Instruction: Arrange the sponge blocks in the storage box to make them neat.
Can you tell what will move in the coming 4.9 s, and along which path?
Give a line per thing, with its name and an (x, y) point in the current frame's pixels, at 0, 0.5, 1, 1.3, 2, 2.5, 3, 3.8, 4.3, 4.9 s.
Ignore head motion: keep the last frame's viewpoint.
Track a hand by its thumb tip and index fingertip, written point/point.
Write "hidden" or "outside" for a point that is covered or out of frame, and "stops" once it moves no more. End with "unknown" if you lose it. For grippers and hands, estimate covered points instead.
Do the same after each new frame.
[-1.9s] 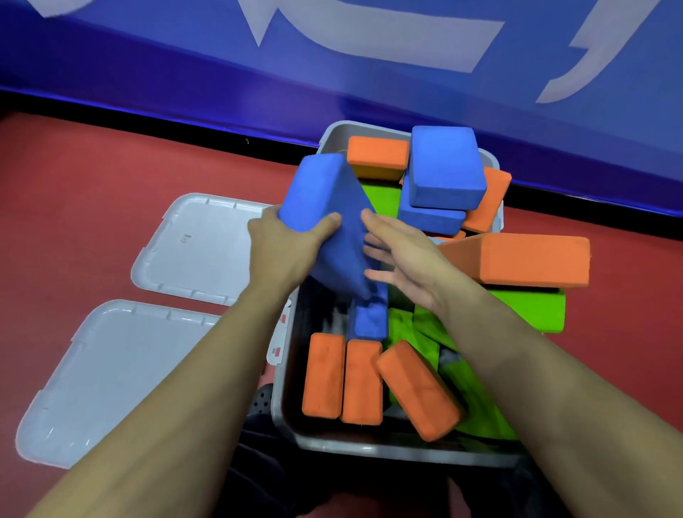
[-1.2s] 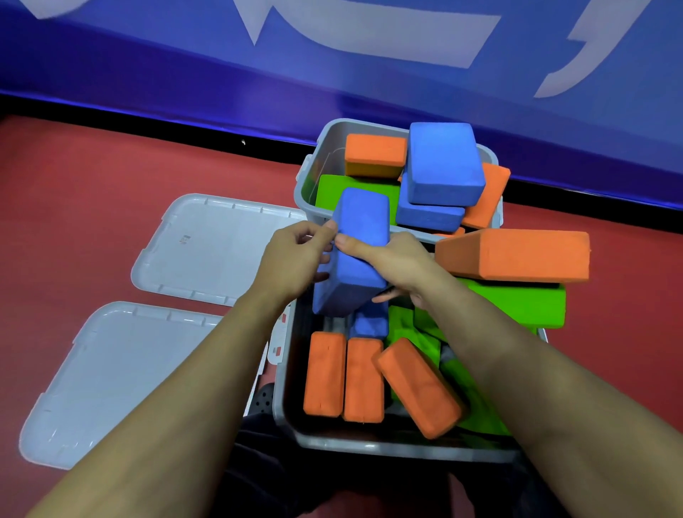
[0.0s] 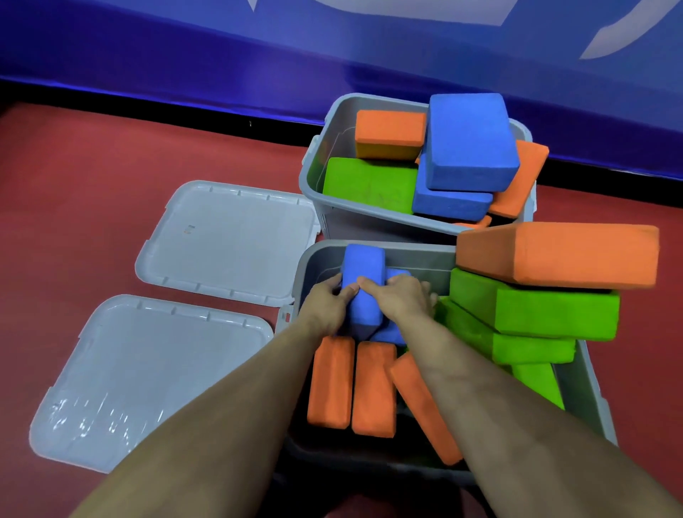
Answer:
blue sponge block: (364, 284) (351, 290) (348, 292) (351, 296) (344, 297) (345, 300) (345, 300) (345, 300) hidden hidden
orange sponge block: (425, 408) (425, 408) (425, 408) (425, 408) (425, 408) (425, 408) (452, 405) (467, 380) (453, 338) (354, 284)
left hand: (355, 283)/(356, 275) (345, 294)/(344, 283) (348, 303)/(346, 294) (353, 308)/(340, 290) (341, 305)/(330, 286) (352, 336)/(313, 336) (391, 365)/(375, 321) (388, 347)/(359, 310) (449, 267)/(434, 311) (320, 281)/(313, 296)
right hand: (356, 277)/(382, 291) (346, 286)/(399, 297) (352, 295)/(396, 292) (352, 302)/(397, 291) (347, 302)/(390, 293) (375, 344)/(401, 323) (410, 405)/(432, 338) (438, 349)/(457, 337) (417, 373)/(442, 277) (446, 338)/(452, 314)

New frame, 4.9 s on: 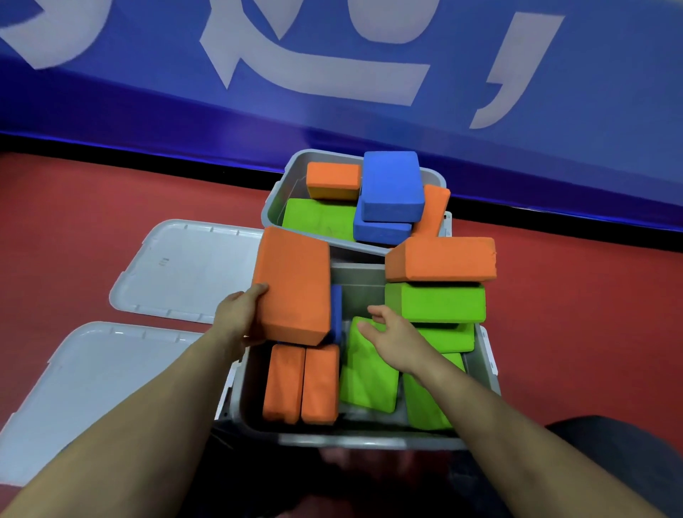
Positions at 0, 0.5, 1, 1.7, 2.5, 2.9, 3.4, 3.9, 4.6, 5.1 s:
orange sponge block: (443, 260) (443, 260) (443, 260) (443, 260) (429, 245) (410, 220) (386, 204) (393, 212) (318, 224) (298, 234)
green sponge block: (435, 302) (435, 302) (435, 302) (438, 301) (428, 292) (406, 272) (381, 255) (387, 261) (304, 286) hidden
left hand: (267, 284)/(263, 298) (309, 299)/(281, 276) (354, 366)/(340, 344) (428, 317)/(392, 262) (411, 216)/(413, 245) (384, 198)/(395, 221) (361, 184)/(369, 204) (373, 189)/(372, 207) (288, 221)/(286, 231) (292, 224)/(252, 222)
right hand: (359, 322)/(369, 308) (373, 349)/(387, 337) (372, 364)/(388, 370) (460, 343)/(483, 325) (472, 233)/(462, 243) (452, 217)/(441, 219) (420, 210)/(413, 208) (444, 217)/(422, 233) (354, 245)/(349, 251) (333, 253)/(343, 251)

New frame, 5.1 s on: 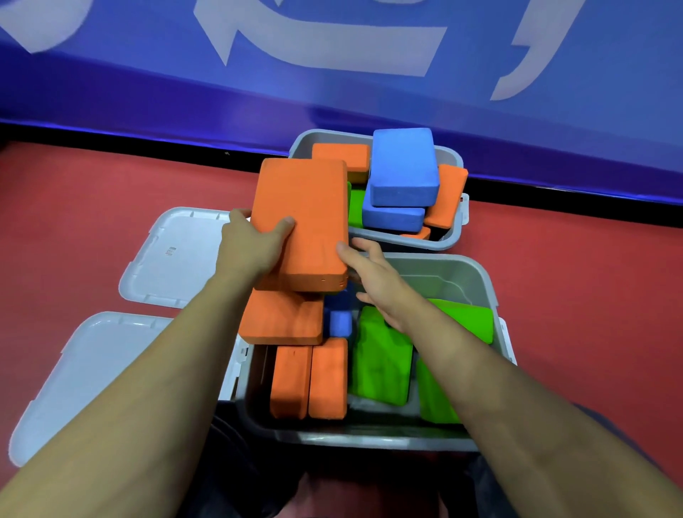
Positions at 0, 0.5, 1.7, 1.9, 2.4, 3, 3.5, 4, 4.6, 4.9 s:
orange sponge block: (301, 223) (331, 237) (306, 246) (304, 247) stops
green sponge block: (457, 320) (457, 320) (457, 320) (457, 320) (440, 324) (441, 303) (467, 295) (466, 287) (429, 276) (430, 278)
left hand: (292, 213)/(251, 211) (360, 245)/(325, 202) (326, 239)/(284, 190) (344, 252)/(317, 203) (417, 301)/(406, 258) (417, 332)/(412, 306) (415, 346)/(406, 325) (391, 346)/(364, 340) (396, 374)/(360, 371) (398, 363)/(369, 363)
right hand: (337, 244)/(350, 241) (375, 237)/(370, 239) (327, 244)/(325, 253) (346, 246)/(337, 258) (412, 321)/(434, 289) (424, 307)/(452, 282) (443, 273)/(491, 267) (442, 264)/(485, 262) (406, 302)/(410, 284) (410, 301)/(417, 283)

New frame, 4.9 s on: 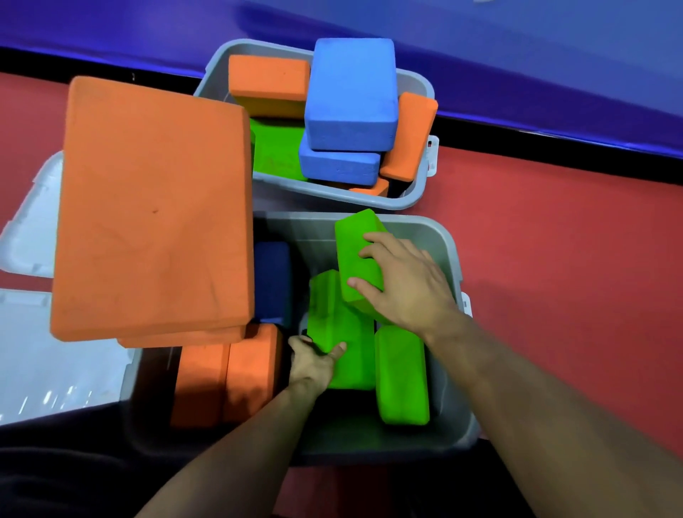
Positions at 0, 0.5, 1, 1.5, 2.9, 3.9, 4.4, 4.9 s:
green sponge block: (364, 262) (427, 289) (466, 314) (466, 314) (466, 314) (302, 299) (321, 293) (327, 295)
green sponge block: (341, 331) (346, 328) (385, 316) (354, 358) (296, 381) (297, 374) stops
left hand: (344, 347)/(310, 347) (357, 334)/(311, 316) (358, 397)/(328, 318) (356, 325)/(337, 304) (286, 378)/(265, 397) stops
right hand: (351, 281)/(363, 256) (416, 276)/(432, 256) (415, 231)/(399, 280) (338, 315)/(377, 317) (287, 358)/(314, 326) (311, 303)/(293, 296) (293, 317)/(291, 303) (298, 311)/(296, 300)

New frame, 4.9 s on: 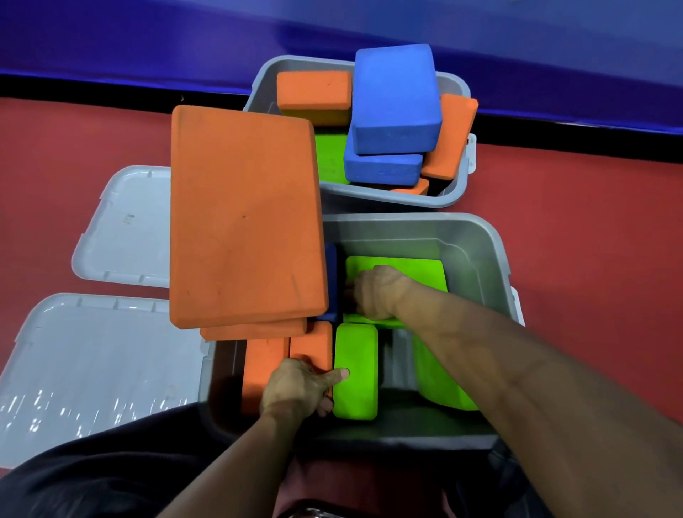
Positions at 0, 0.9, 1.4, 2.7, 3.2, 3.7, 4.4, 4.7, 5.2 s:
green sponge block: (397, 286) (409, 276) (418, 269) (351, 275) (351, 275) (347, 299) stops
green sponge block: (441, 376) (441, 376) (441, 376) (441, 376) (441, 376) (441, 376) (448, 366) (409, 370) (394, 362)
left hand: (349, 367)/(326, 390) (344, 359)/(324, 382) (344, 362)/(329, 383) (350, 365)/(328, 387) (348, 362)/(328, 385) (351, 370)/(325, 391) (357, 389)/(326, 343) (357, 387)/(321, 326) (356, 386)/(318, 324)
right hand: (349, 307)/(345, 298) (367, 288)/(397, 258) (389, 257)/(422, 250) (328, 288)/(359, 275) (323, 286)/(360, 277) (394, 327)/(422, 298) (421, 360)/(451, 336) (378, 362)/(418, 329) (373, 358)/(408, 319)

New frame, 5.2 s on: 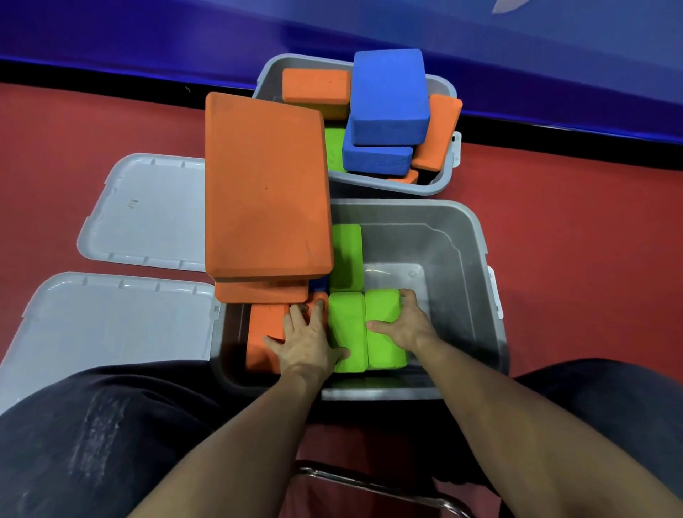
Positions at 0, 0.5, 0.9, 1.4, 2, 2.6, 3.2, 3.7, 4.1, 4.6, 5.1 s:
orange sponge block: (268, 187) (268, 187) (265, 194) (268, 183) (438, 227) (460, 321) (423, 331) (418, 343) stops
green sponge block: hidden (141, 258) (141, 258) (141, 258) (141, 258) (141, 258) (141, 258) (208, 189) (205, 186) (167, 141) (391, 176)
left hand: (351, 349)/(317, 296) (352, 341)/(313, 326) (252, 276)/(194, 313) (264, 228)/(235, 248) (434, 209)/(411, 240) (419, 260)/(400, 262) (361, 265)/(344, 251) (273, 228)/(241, 219) (251, 230)/(212, 247) (282, 203)/(282, 213) (335, 172)/(376, 199)
right hand: (367, 326)/(398, 293) (342, 262)/(364, 242) (322, 258)/(349, 228) (301, 251)/(322, 235) (396, 291)/(448, 202) (439, 299)/(461, 304) (404, 329)/(429, 327) (354, 289)/(378, 258) (296, 265)/(307, 219) (272, 251)/(292, 181) (367, 230)/(397, 182)

